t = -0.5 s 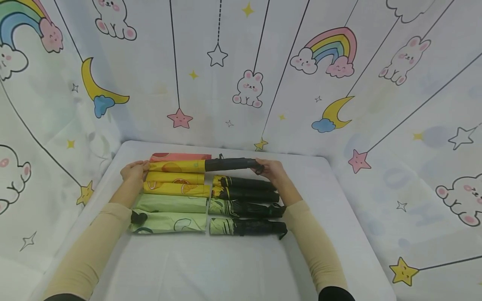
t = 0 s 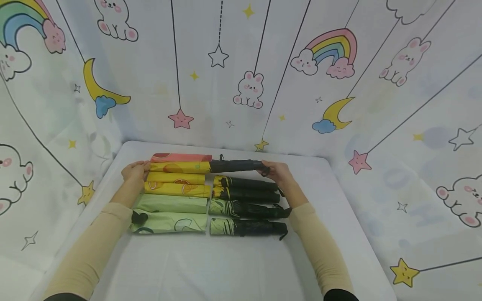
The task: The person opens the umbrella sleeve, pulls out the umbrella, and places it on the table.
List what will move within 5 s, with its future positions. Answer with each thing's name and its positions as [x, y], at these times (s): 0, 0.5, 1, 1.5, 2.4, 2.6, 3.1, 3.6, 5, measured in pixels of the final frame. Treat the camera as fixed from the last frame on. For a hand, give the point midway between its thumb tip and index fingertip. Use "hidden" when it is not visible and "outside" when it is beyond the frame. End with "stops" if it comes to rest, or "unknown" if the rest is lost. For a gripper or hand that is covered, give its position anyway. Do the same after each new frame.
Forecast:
yellow and black folded umbrella: [233, 166] [239, 168] [243, 169] [247, 171] [245, 174] [244, 174] [241, 173] [239, 165] [239, 165]
right hand: [264, 162] [268, 164] [272, 166] [275, 168] [276, 176] [277, 176] [278, 175] [257, 162] [216, 164]

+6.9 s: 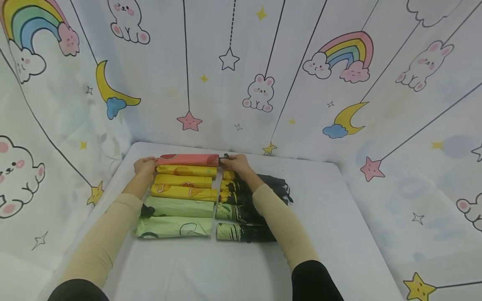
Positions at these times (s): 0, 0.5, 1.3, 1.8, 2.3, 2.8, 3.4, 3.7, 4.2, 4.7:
red and black folded umbrella: [221, 161] [221, 160] [223, 160] [225, 159] [227, 158] [229, 158] [230, 159] [231, 159] stops
right hand: [224, 158] [226, 156] [232, 156] [236, 155] [241, 155] [247, 155] [250, 155] [251, 155] [256, 155] [257, 155]

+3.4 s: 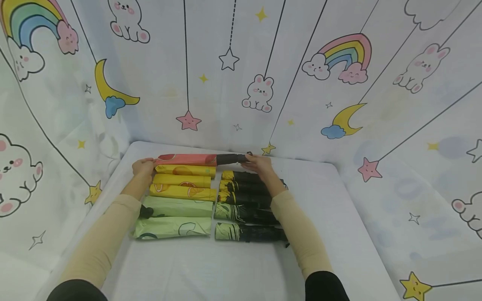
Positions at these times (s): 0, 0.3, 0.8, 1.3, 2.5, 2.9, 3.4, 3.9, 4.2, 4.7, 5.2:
red and black folded umbrella: [229, 159] [230, 159] [231, 158] [233, 158] [240, 159] [243, 160] [246, 161] [248, 163] [250, 164] [252, 168] [252, 169]
right hand: [249, 155] [250, 155] [255, 155] [256, 155] [268, 157] [270, 157] [275, 159] [279, 161] [281, 163] [282, 168] [283, 171]

